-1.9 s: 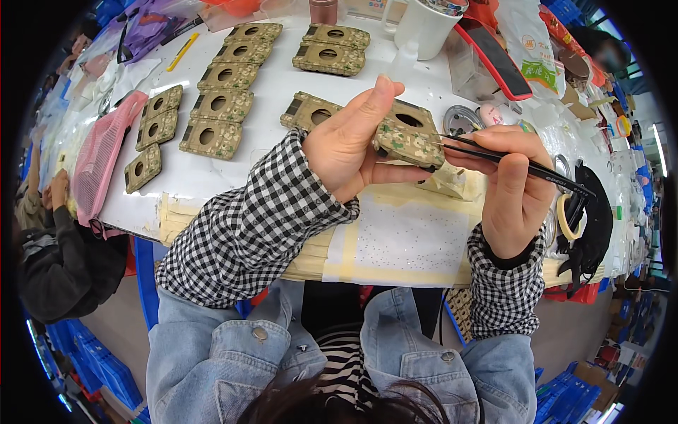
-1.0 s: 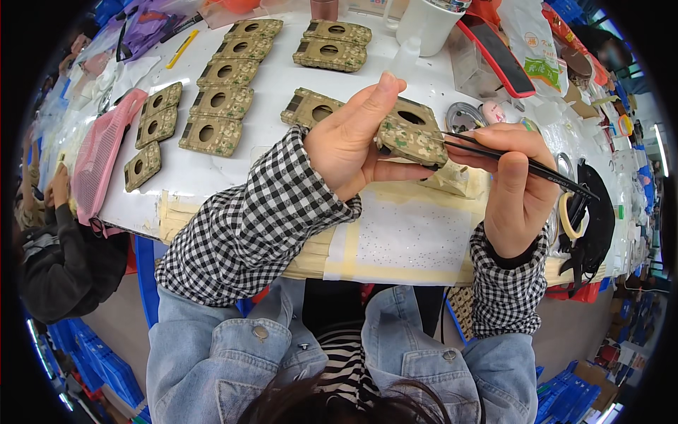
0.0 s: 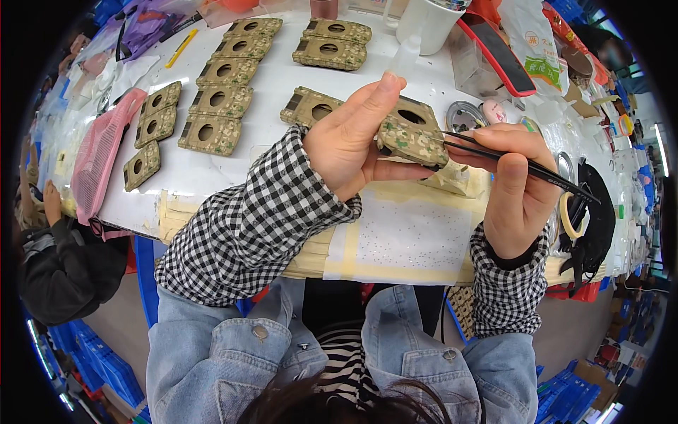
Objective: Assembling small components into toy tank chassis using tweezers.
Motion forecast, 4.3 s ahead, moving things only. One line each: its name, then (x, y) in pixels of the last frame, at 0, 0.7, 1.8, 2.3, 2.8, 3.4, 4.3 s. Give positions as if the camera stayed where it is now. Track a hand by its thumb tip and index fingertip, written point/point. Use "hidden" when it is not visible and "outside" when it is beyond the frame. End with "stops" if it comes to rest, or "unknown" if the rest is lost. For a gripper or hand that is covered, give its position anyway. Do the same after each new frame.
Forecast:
camouflage toy tank chassis: (412, 131) (411, 132) (400, 132) (408, 150) (408, 153) (408, 151) (397, 114)
black tweezers: (520, 164) (521, 163) (493, 191) (523, 189) (510, 183) (527, 187) (453, 263)
needle applicator with pale yellow handle: hidden hidden (466, 167) (481, 160) (466, 159) (487, 160) (456, 176)
left hand: (384, 66)/(412, 88) (382, 67)/(411, 89) (389, 91)/(407, 95) (404, 103)/(425, 111) (406, 107)/(426, 112) (405, 106)/(423, 110) (385, 98)/(367, 74)
right hand: (505, 153)/(482, 135) (515, 154)/(485, 132) (473, 174)/(484, 165) (495, 160)/(493, 149) (482, 157)/(477, 147) (515, 159)/(500, 148) (429, 256)/(441, 219)

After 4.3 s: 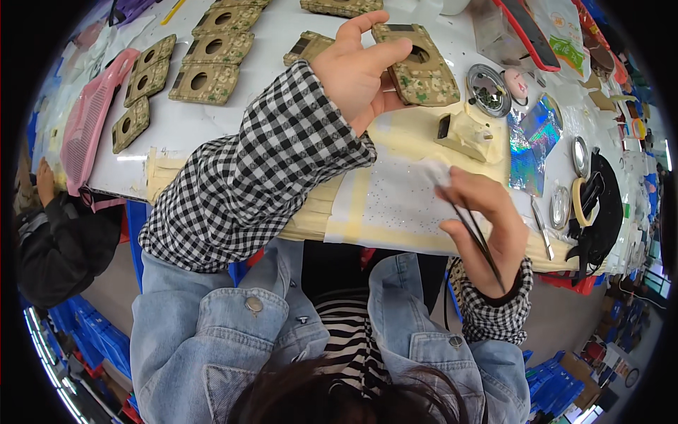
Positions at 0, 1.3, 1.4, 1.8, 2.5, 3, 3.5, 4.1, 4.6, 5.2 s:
camouflage toy tank chassis: (417, 66) (423, 69) (423, 69) (423, 68) (424, 68) (423, 68) (421, 71) (429, 102) stops
black tweezers: (472, 233) (457, 204) (455, 206) (454, 206) (456, 206) (455, 207) (489, 203) (549, 150) (543, 149) (542, 148)
left hand: (407, 45)/(385, 24) (420, 37)/(391, 25) (417, 38)/(390, 29) (417, 39)/(390, 31) (417, 39)/(390, 31) (417, 38)/(391, 28) (415, 46)/(393, 25) (435, 82)/(439, 60) stops
right hand: (446, 223)/(463, 182) (426, 205)/(421, 196) (425, 206)/(420, 198) (424, 207)/(418, 199) (427, 208)/(419, 200) (424, 208)/(418, 201) (470, 198)/(456, 193) (534, 138)/(507, 120) (526, 138)/(499, 121) (520, 138)/(498, 121)

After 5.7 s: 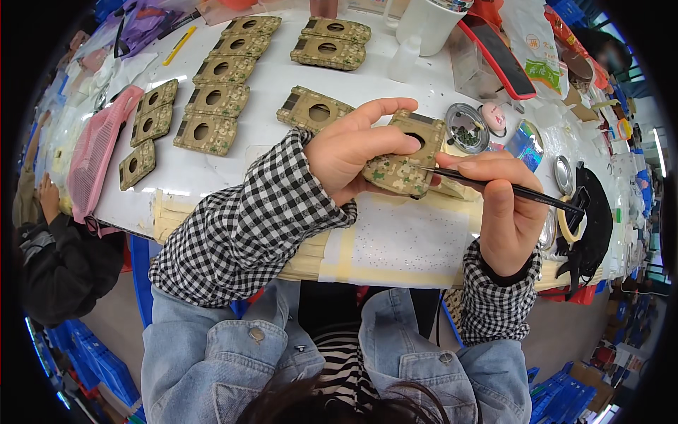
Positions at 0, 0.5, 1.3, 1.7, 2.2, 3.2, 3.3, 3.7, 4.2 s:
right hand: (487, 180)/(466, 167) (484, 182)/(462, 167) (492, 190)/(470, 172) (476, 189)/(463, 173) stops

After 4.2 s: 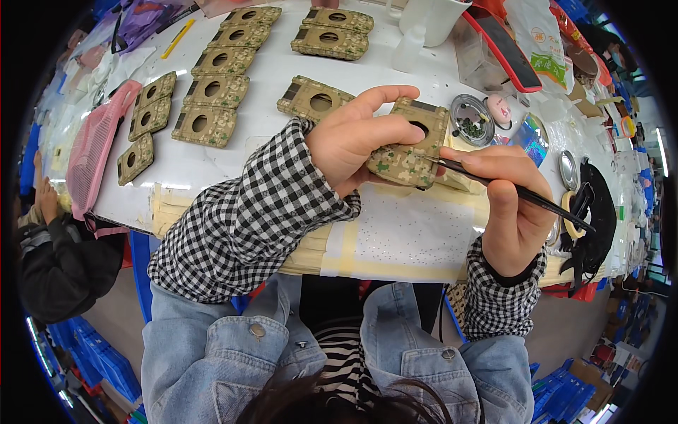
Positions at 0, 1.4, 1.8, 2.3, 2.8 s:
camouflage toy tank chassis: (410, 142) (409, 143) (409, 143) (359, 95) (298, 116)
black tweezers: (515, 190) (513, 188) (523, 186) (578, 159) (574, 172)
left hand: (413, 130)/(418, 101) (414, 130)/(419, 102) (413, 129)/(418, 100) (339, 71)/(338, 58) (269, 103)/(267, 84)
right hand: (485, 181)/(467, 162) (487, 181)/(467, 163) (526, 183)/(494, 151) (594, 186)/(579, 147) (585, 174)/(573, 143)

